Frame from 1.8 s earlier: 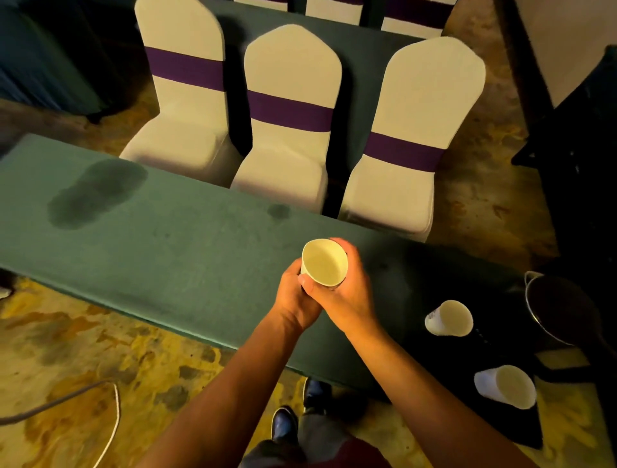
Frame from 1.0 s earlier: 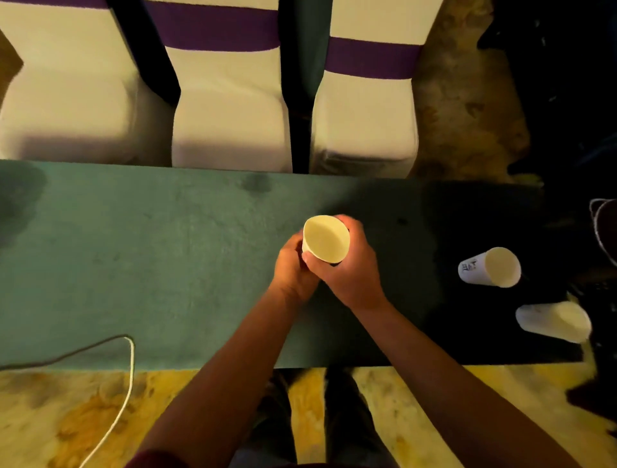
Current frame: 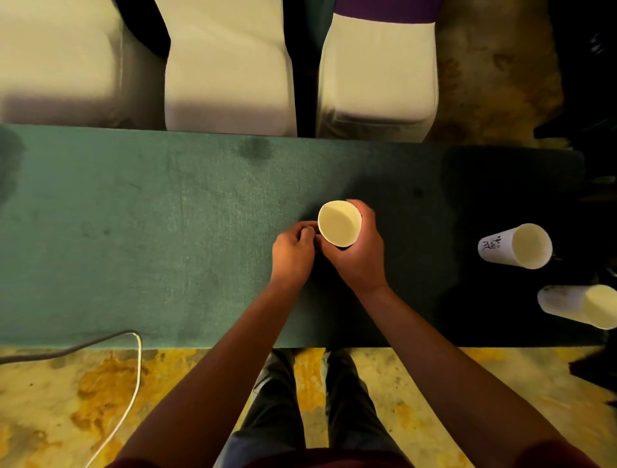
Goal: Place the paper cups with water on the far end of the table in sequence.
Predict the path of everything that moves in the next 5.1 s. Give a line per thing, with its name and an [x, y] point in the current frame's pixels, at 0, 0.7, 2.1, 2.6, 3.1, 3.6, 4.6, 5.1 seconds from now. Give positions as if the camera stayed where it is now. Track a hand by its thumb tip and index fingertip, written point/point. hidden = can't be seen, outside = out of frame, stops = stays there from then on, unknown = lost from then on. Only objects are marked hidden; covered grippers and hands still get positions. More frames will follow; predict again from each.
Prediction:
white paper cup: [580, 305] [580, 305] [580, 305] [580, 305] [584, 304] [608, 307] outside [423, 348]
left hand: [308, 232]/[325, 228] [294, 241]/[303, 231] [553, 316]/[566, 324] [556, 302]/[561, 306] [558, 299]/[576, 303] [553, 292]/[555, 296] [595, 315]/outside [390, 337]/[425, 319]
right hand: [316, 238]/[347, 205] [335, 239]/[373, 198] outside outside [566, 319]/[604, 292] [592, 320]/outside outside [399, 425]/[449, 335]

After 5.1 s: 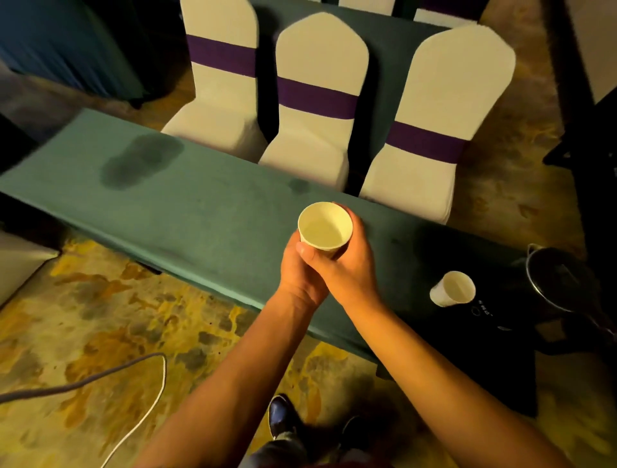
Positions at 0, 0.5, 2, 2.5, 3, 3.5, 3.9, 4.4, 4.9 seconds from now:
white paper cup: [325, 229] [257, 184] [237, 165] [235, 173] [235, 188] [238, 195] stops
left hand: [315, 229]/[333, 225] [251, 185]/[266, 181] [233, 158]/[247, 167] [221, 173]/[231, 177] [215, 180]/[227, 185] [215, 185]/[225, 191] [199, 188]/[209, 192] [179, 175]/[188, 174] [257, 204]/[266, 208]
right hand: [301, 249]/[330, 209] [230, 198]/[257, 165] [210, 161]/[240, 151] [218, 175]/[242, 165] [218, 191]/[240, 178] [220, 198]/[244, 186] [217, 198]/[247, 185] [243, 200]/[266, 181] [287, 242]/[311, 228]

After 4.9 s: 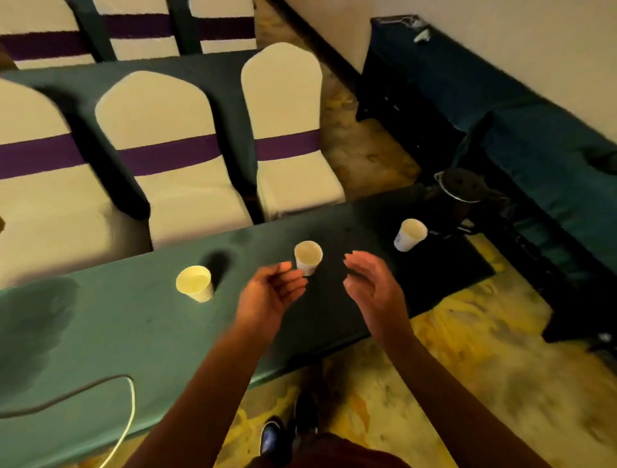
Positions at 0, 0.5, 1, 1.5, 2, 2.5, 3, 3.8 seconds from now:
white paper cup: [410, 234] [410, 234] [410, 234] [410, 234] [410, 238] [413, 234] [419, 220] [396, 220]
left hand: [280, 271]/[292, 268] [389, 283]/[397, 283] [405, 269]/[414, 268] [404, 252]/[408, 253] [397, 249]/[408, 254] [400, 242]/[413, 243] [423, 216]/[431, 208] [395, 219]/[399, 208]
right hand: [346, 280]/[352, 256] [497, 293]/[502, 277] [494, 259]/[492, 237] [432, 251]/[440, 227] [415, 246]/[417, 226] [416, 241]/[420, 222] [435, 226]/[427, 201] [437, 223]/[404, 192]

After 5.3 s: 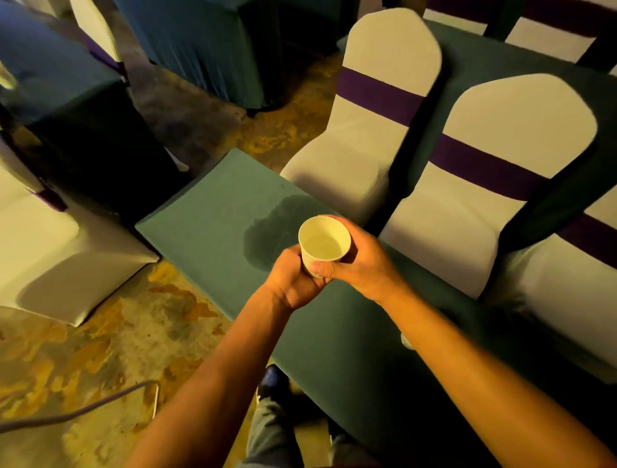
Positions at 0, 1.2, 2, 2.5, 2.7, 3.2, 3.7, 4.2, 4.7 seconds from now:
white paper cup: [324, 244] [263, 201] [265, 214] [264, 216] [264, 216] [264, 216] [264, 216] [264, 216] hidden
left hand: [314, 244]/[333, 238] [241, 201]/[254, 207] [241, 207]/[252, 216] [227, 204]/[235, 210] [216, 197]/[224, 200] [270, 200]/[282, 203] [392, 248]/[412, 251] outside outside
right hand: [309, 261]/[321, 214] [246, 209]/[270, 194] [248, 224]/[273, 204] [255, 226]/[283, 202] [265, 222]/[285, 200] [334, 244]/[342, 221] [477, 336]/[488, 312] outside unknown

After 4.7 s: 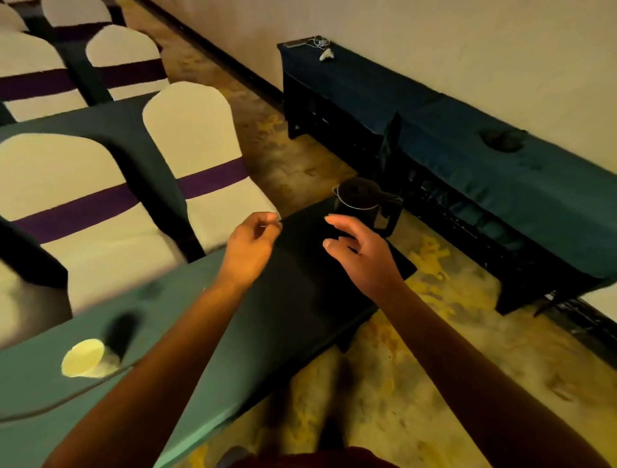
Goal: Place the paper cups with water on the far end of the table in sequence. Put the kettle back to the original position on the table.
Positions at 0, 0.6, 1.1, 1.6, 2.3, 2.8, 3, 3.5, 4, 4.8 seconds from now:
black electric kettle: [358, 206] [358, 206] [358, 206] [358, 206] [360, 205] [359, 205] [359, 205] [385, 184] [465, 167] [580, 146]
left hand: [275, 222]/[279, 218] [332, 198]/[333, 199] [328, 190]/[331, 194] [330, 174]/[337, 185] [344, 178]/[351, 177] [338, 184]/[347, 182] [338, 183]/[349, 180] [361, 154]/[371, 155] [446, 120]/[462, 119] [578, 95]/[594, 91]
right hand: [325, 239]/[325, 218] [396, 194]/[393, 183] [389, 183]/[388, 174] [391, 190]/[392, 188] [387, 192]/[392, 209] [388, 192]/[394, 211] [386, 194]/[393, 210] [424, 165]/[418, 186] [525, 148]/[517, 168] outside

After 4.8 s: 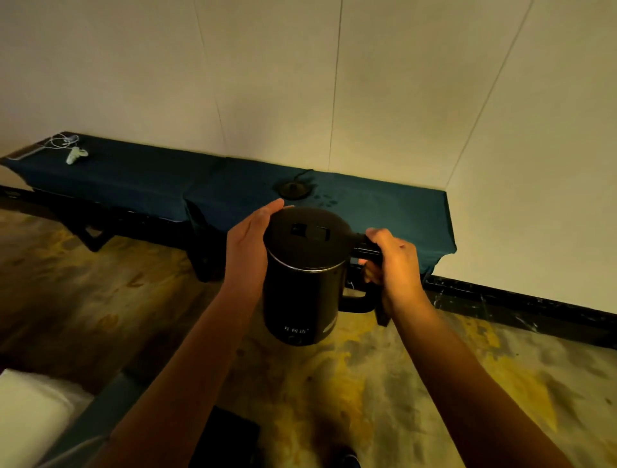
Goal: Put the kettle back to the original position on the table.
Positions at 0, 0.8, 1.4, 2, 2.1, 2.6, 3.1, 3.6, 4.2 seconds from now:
black electric kettle: [305, 271] [324, 163] [302, 130] [290, 131] [291, 133] [289, 143] [291, 150] [293, 154] [292, 156]
left hand: [271, 211]/[284, 201] [300, 133]/[309, 130] [284, 109]/[291, 109] [278, 116]/[284, 116] [279, 117]/[285, 118] [277, 128]/[284, 129] [279, 137]/[286, 138] [281, 139]/[288, 140] [279, 144]/[285, 143]
right hand: [366, 230]/[360, 252] [359, 142]/[358, 155] [328, 117]/[329, 127] [312, 119]/[312, 135] [312, 124]/[313, 138] [308, 134]/[310, 148] [310, 143]/[310, 153] [314, 149]/[315, 160] [312, 153]/[314, 162]

